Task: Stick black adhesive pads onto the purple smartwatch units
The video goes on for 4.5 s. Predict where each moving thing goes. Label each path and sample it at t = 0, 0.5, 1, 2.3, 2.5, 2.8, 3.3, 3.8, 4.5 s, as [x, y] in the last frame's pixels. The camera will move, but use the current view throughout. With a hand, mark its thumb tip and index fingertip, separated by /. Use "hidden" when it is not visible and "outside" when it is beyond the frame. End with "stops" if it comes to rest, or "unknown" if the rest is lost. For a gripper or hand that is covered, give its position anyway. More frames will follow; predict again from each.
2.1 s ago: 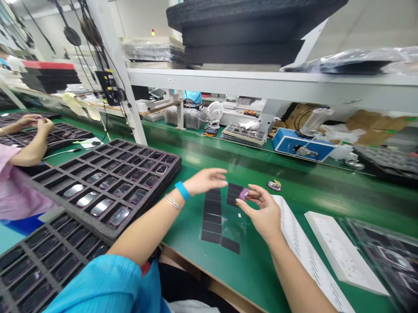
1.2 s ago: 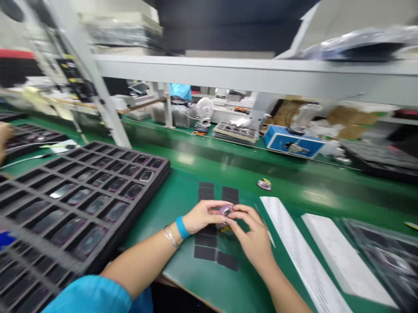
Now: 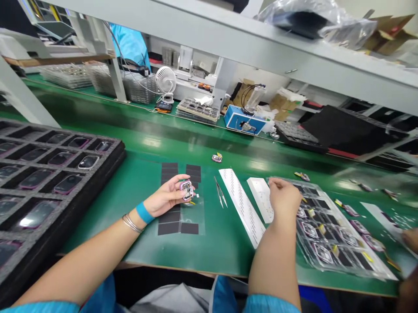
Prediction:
purple smartwatch unit: [187, 190] [188, 191] [187, 189] [185, 185] [186, 187] [183, 186] [191, 199] [179, 189] [190, 186]
left hand: [187, 193]/[189, 178] [188, 193]/[187, 181] [188, 192]/[185, 179] [186, 185]/[185, 176] [187, 186]/[186, 176] [184, 187]/[183, 176] [191, 199]/[193, 191] [184, 184]/[183, 182] [192, 180]/[191, 176]
right hand: [269, 180]/[266, 179] [265, 177]/[262, 176] [193, 189]/[193, 188] [257, 176]/[249, 175] [262, 181]/[257, 180] [186, 205]/[189, 190] [194, 187]/[192, 187] [199, 180]/[196, 178] [198, 188]/[195, 185]

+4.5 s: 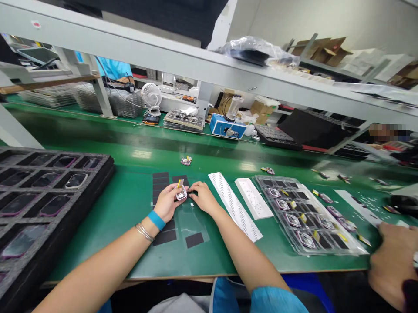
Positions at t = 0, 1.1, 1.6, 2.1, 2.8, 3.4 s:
left hand: [182, 187]/[181, 184] [183, 184]/[182, 182] [191, 189]/[188, 188] [188, 190]/[186, 188] [190, 197]/[191, 191] [188, 191]/[190, 186]
right hand: [189, 194]/[187, 192] [191, 191]/[193, 192] [186, 196]/[191, 192] [185, 196]/[188, 189] [188, 190]/[186, 190] [184, 197]/[183, 182]

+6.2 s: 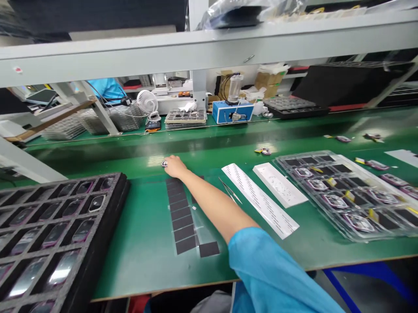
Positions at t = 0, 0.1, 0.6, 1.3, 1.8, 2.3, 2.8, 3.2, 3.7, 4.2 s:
purple smartwatch unit: [165, 163] [168, 163] [183, 160] [206, 203] [195, 196] [196, 199] [197, 198] [198, 197] [195, 198] [193, 198]
right hand: [166, 168]/[164, 164] [160, 167]/[161, 162] [181, 169]/[180, 158] [208, 189]/[204, 193] [205, 198]/[204, 197] [202, 203]/[199, 203] [202, 203]/[201, 203] [231, 182]/[229, 185] [211, 185]/[210, 184] [203, 197]/[199, 198]

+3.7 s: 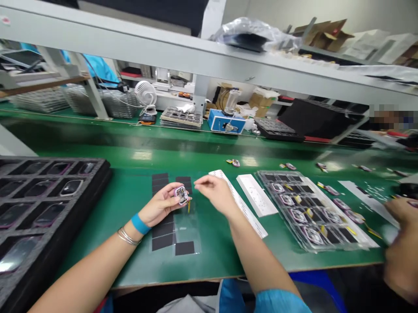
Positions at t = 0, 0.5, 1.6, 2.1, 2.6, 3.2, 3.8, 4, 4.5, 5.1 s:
purple smartwatch unit: [182, 195] [180, 196] [185, 203] [176, 195] [175, 194] [175, 191] [178, 201] [179, 202] [178, 201] [181, 200]
left hand: [180, 199]/[182, 187] [182, 202]/[182, 188] [184, 202]/[187, 193] [182, 191]/[182, 189] [178, 188]/[180, 183] [176, 187]/[177, 184] [185, 196]/[184, 194] [186, 197]/[186, 194] [185, 196]/[184, 193] [188, 203]/[188, 193]
right hand: [197, 186]/[196, 185] [187, 196]/[184, 197] [190, 194]/[187, 188] [188, 188]/[185, 185] [186, 197]/[183, 196] [184, 198]/[184, 199] [183, 201]/[188, 199] [182, 202]/[188, 199] [183, 201]/[184, 196] [188, 192]/[186, 192]

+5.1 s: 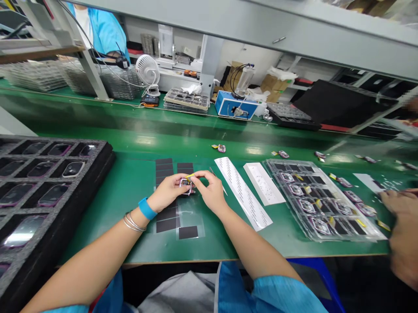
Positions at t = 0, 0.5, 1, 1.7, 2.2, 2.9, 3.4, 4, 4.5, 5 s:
purple smartwatch unit: [186, 185] [183, 182] [186, 184] [179, 173] [179, 170] [43, 220] hidden hidden hidden hidden
purple smartwatch unit: [221, 149] [221, 149] [221, 149] [221, 149] [221, 149] [221, 149] [221, 149] [221, 149] [219, 139] [225, 162]
left hand: [193, 188]/[193, 179] [184, 182]/[189, 173] [190, 186]/[194, 177] [179, 172]/[182, 161] [183, 177]/[180, 159] [63, 219]/[34, 192] outside [154, 125]/[147, 123] [207, 149]/[199, 142] [205, 167]/[203, 159]
right hand: [193, 177]/[192, 177] [188, 185]/[179, 185] [185, 192]/[185, 176] [193, 178]/[195, 174] [192, 182]/[187, 182] [189, 185]/[187, 183] [190, 184]/[189, 182] [201, 175]/[195, 176] [205, 171]/[198, 172] [208, 163]/[208, 158]

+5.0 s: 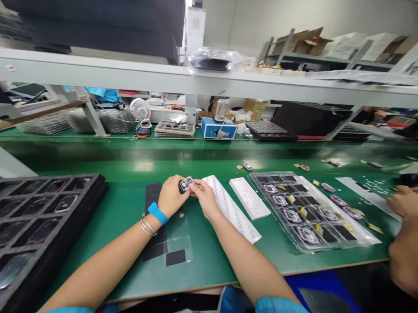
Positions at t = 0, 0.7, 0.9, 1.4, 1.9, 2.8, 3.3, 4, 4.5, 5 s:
purple smartwatch unit: [187, 183] [167, 206] [166, 205] [163, 205] [166, 204] [167, 206] [168, 204] [171, 203] [173, 202] [181, 217]
left hand: [189, 188]/[186, 181] [168, 204]/[177, 200] [168, 208]/[174, 194] [169, 215]/[170, 195] [170, 211]/[170, 195] stops
right hand: [190, 184]/[191, 179] [175, 203]/[175, 196] [176, 202]/[177, 197] [173, 209]/[171, 209] [172, 210]/[172, 209] [178, 204]/[176, 204] [177, 206]/[173, 208] [239, 179]/[236, 180] [174, 213]/[173, 208] [176, 208]/[175, 204]

